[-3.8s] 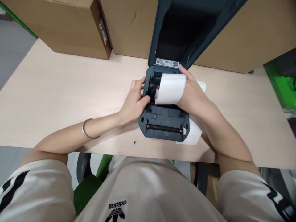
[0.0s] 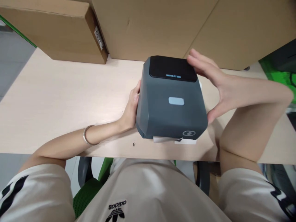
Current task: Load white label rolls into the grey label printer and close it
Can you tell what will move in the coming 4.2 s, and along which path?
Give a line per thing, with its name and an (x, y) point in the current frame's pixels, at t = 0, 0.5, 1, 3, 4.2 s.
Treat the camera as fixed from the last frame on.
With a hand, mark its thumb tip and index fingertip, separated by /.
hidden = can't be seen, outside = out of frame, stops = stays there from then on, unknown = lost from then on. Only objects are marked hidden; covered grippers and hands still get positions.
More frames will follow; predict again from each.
grey label printer's hinged lid: (172, 96) (196, 29) (177, 32) stops
large white label roll: (190, 89) (190, 89) (190, 89) (189, 87) (160, 91)
right hand: (202, 120)/(184, 59) (216, 41)/(204, 42) (175, 70)/(186, 68) (182, 96)/(179, 84) (159, 99)/(154, 83)

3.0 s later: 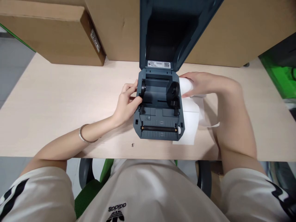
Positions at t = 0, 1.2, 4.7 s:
grey label printer's hinged lid: (171, 31) (171, 31) (194, 39)
large white label roll: (186, 86) (158, 91) (160, 92)
left hand: (139, 99)/(142, 80) (141, 99)/(145, 82) (147, 94)/(144, 80)
right hand: (180, 95)/(177, 83) (157, 99)/(152, 83) (202, 66)/(209, 77)

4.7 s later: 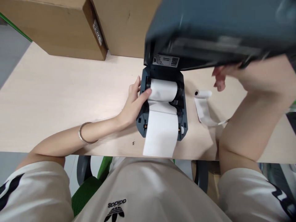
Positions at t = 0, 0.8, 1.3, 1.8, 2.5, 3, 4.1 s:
grey label printer's hinged lid: (208, 34) (177, 33) stops
small white label roll: (203, 94) hidden hidden hidden (200, 94) hidden (162, 94)
large white label roll: (163, 90) (163, 90) (170, 84) (201, 81) (193, 86) stops
left hand: (151, 91)/(147, 77) (142, 101)/(145, 77) stops
right hand: (212, 64)/(215, 77) (170, 90)/(169, 78) (168, 94)/(166, 72) (195, 95)/(201, 77) (193, 91)/(200, 87) unknown

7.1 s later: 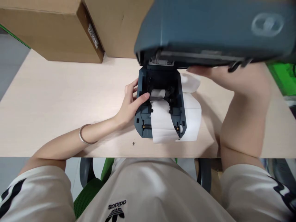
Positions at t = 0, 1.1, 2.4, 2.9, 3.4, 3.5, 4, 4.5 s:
grey label printer's hinged lid: (208, 34) (170, 33) stops
small white label roll: (158, 94) (157, 94) (197, 93) stops
large white label roll: (190, 83) (190, 83) (190, 83) (192, 83) hidden hidden (155, 87) (154, 90)
left hand: (148, 93)/(143, 80) (144, 97)/(147, 80) (142, 96)/(145, 78) (143, 93)/(145, 77) stops
right hand: (188, 69)/(185, 50) (158, 96)/(158, 95) (193, 96)/(201, 91) unknown

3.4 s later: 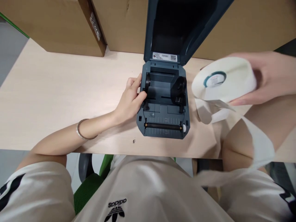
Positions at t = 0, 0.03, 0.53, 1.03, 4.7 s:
large white label roll: (223, 80) (217, 78) (161, 83) (161, 86) hidden
right hand: (219, 103)/(202, 77) (211, 103)/(197, 74) (159, 94)/(153, 72) (146, 132)/(150, 98) unknown

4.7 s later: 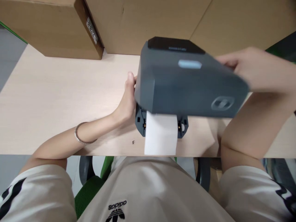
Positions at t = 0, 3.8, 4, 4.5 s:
small white label roll: hidden (200, 89) (163, 88) (159, 92)

